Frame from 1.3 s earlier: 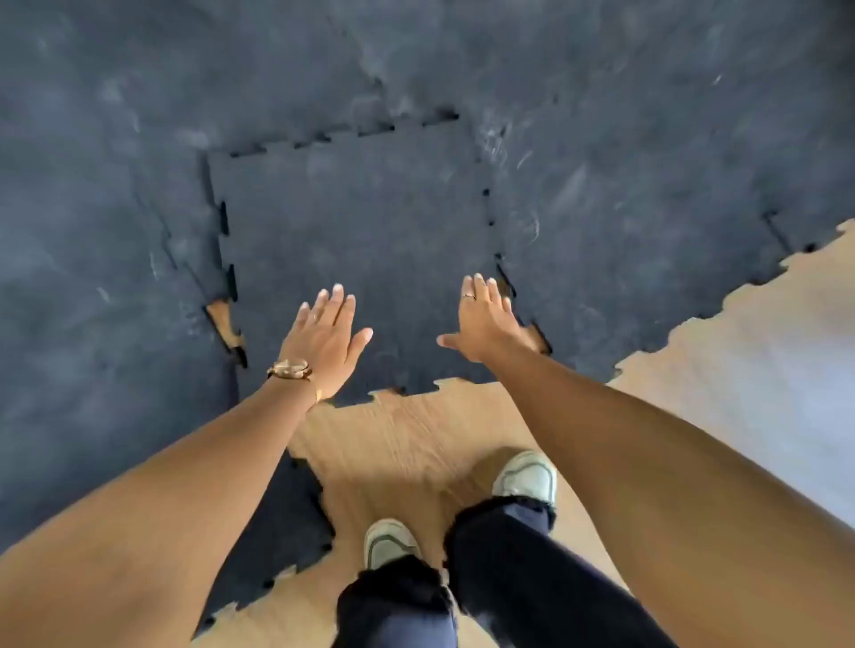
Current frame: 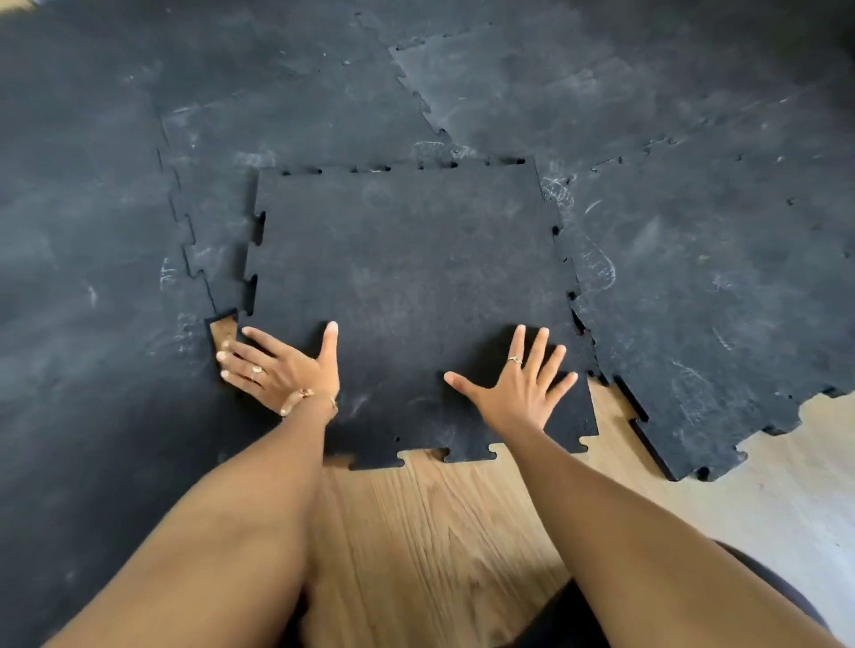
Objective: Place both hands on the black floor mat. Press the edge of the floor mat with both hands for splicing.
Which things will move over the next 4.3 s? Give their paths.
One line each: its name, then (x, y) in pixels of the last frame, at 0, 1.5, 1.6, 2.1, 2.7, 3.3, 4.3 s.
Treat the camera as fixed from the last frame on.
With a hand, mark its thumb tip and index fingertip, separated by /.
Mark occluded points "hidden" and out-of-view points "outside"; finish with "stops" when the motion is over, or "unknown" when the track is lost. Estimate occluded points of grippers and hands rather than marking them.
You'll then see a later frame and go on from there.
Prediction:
black interlocking floor mat tile: (407, 301) (393, 367) (392, 366) (400, 370) (404, 397) (429, 417) (423, 420)
left hand: (333, 328)/(249, 337) (336, 478)/(232, 478) (336, 479)/(227, 478) (334, 480)/(239, 486) (529, 562)/(456, 452) (458, 573)/(452, 485) (470, 434)/(411, 378)

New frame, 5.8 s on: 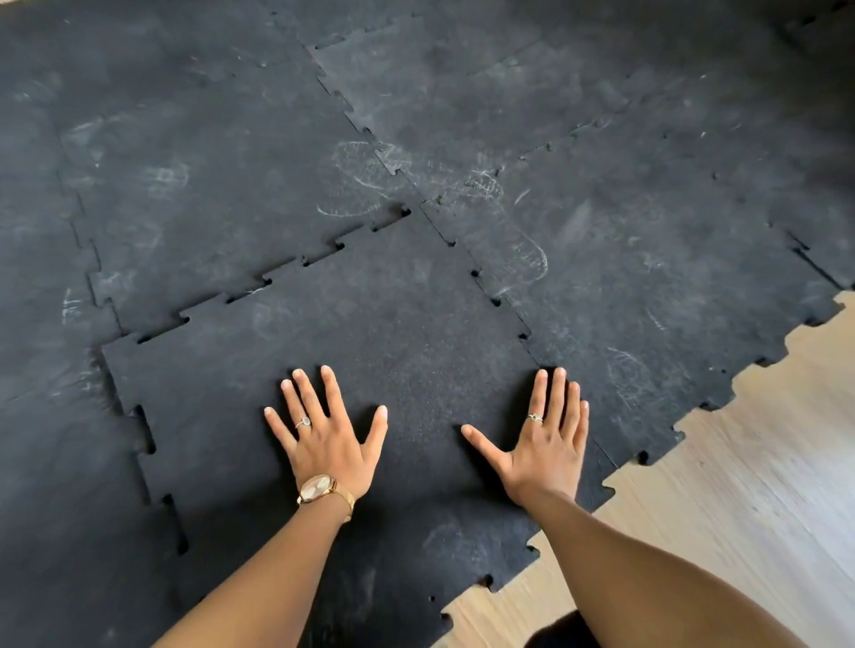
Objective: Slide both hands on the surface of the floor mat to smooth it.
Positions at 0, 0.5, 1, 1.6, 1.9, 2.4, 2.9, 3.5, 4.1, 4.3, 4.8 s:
black interlocking floor mat tile: (342, 421) (345, 396) stops
left hand: (378, 414)/(321, 380) (367, 330)/(303, 347) (367, 329)/(306, 346) (366, 331)/(306, 347) (367, 331)/(305, 346) (368, 332)/(306, 346) (368, 329)/(306, 346) (366, 332)/(304, 348) (339, 163)/(307, 149) (364, 174)/(339, 148) (375, 182)/(348, 156)
right hand: (469, 423)/(547, 374) (594, 313)/(645, 315) (572, 313)/(619, 307) (500, 255)/(545, 246) (501, 259)/(542, 248) (480, 184)/(515, 193) (454, 203)/(486, 194) (421, 173)/(449, 167) (415, 176)/(445, 163) stops

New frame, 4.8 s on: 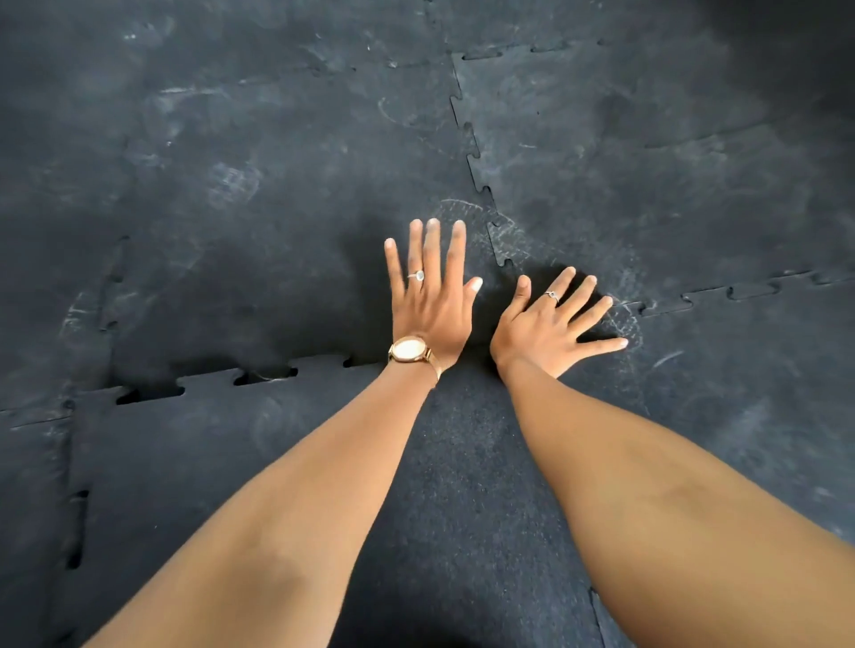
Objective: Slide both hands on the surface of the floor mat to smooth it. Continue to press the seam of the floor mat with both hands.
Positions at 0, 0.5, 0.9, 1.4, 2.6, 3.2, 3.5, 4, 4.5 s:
left hand: (473, 279)/(451, 232) (477, 292)/(448, 243) (337, 273)/(292, 232) (357, 288)/(316, 246) (234, 296)/(199, 263) (122, 314)/(89, 283) (145, 316)/(100, 286) (164, 343)/(135, 292) (175, 425)/(129, 369)
right hand: (528, 280)/(575, 274) (529, 280)/(576, 273) (515, 270)/(574, 274) (447, 264)/(501, 244) (310, 304)/(370, 282) (306, 298)/(371, 279) (306, 300)/(374, 280) (213, 390)/(272, 342) (213, 391)/(273, 344)

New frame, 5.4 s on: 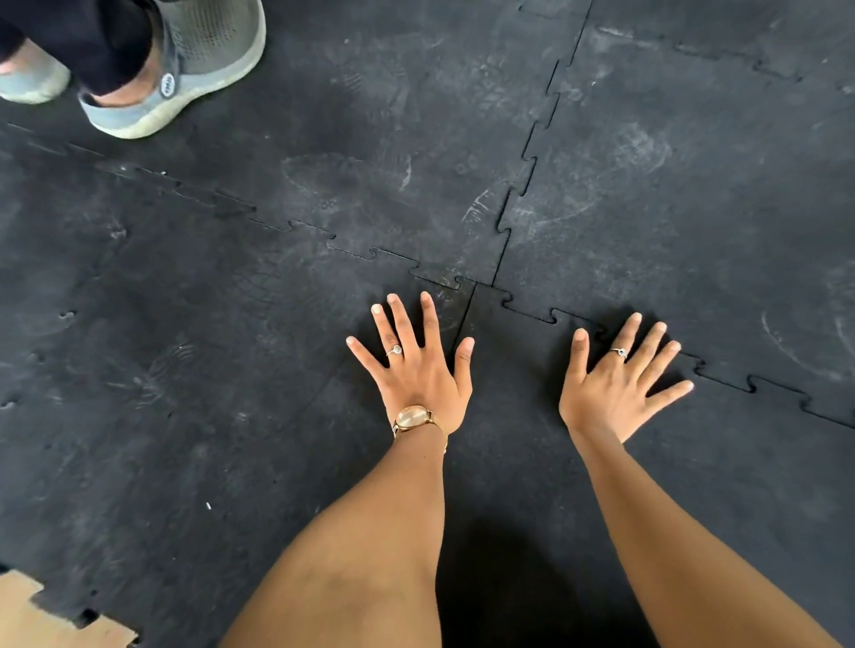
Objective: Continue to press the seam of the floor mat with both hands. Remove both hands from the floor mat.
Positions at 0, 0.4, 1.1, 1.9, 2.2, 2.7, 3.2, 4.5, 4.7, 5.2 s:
left hand: (462, 338)/(418, 298) (455, 341)/(424, 298) (431, 417)/(386, 370) (463, 491)/(429, 418) (464, 487)/(433, 416) (463, 487)/(436, 417) (461, 617)/(444, 538) outside/(433, 590) outside/(437, 590) outside/(430, 577)
right hand: (585, 335)/(643, 323) (553, 376)/(611, 362) (552, 377)/(611, 361) (553, 380)/(611, 361) (553, 380)/(611, 363) (526, 399)/(589, 366) (493, 563)/(531, 502) outside/(552, 617) stops

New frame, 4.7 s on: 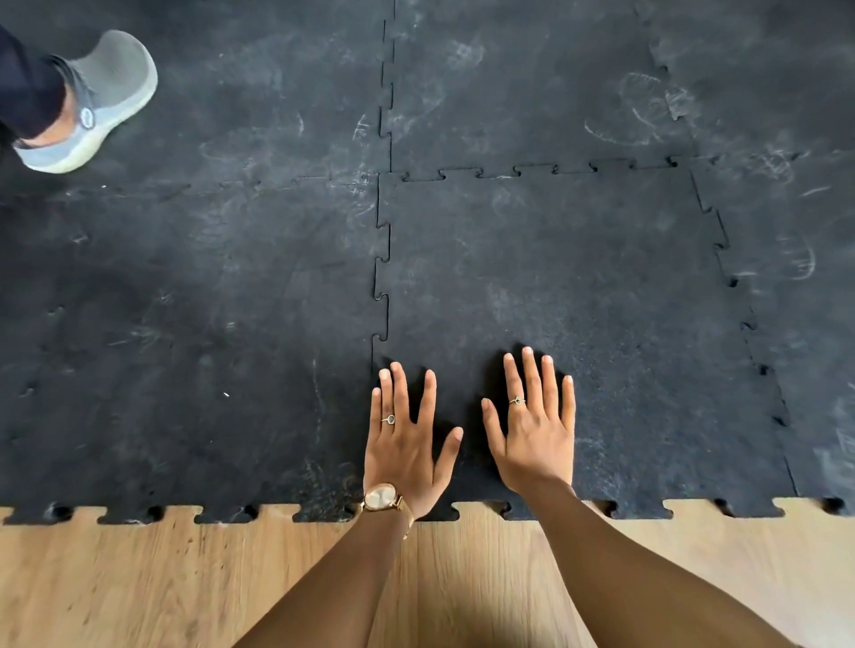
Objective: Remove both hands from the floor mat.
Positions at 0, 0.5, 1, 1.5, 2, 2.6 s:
left hand: (454, 425)/(424, 376) (439, 404)/(413, 362) (458, 342)/(395, 276) (444, 335)/(395, 308) (445, 389)/(416, 354) (451, 396)/(414, 354)

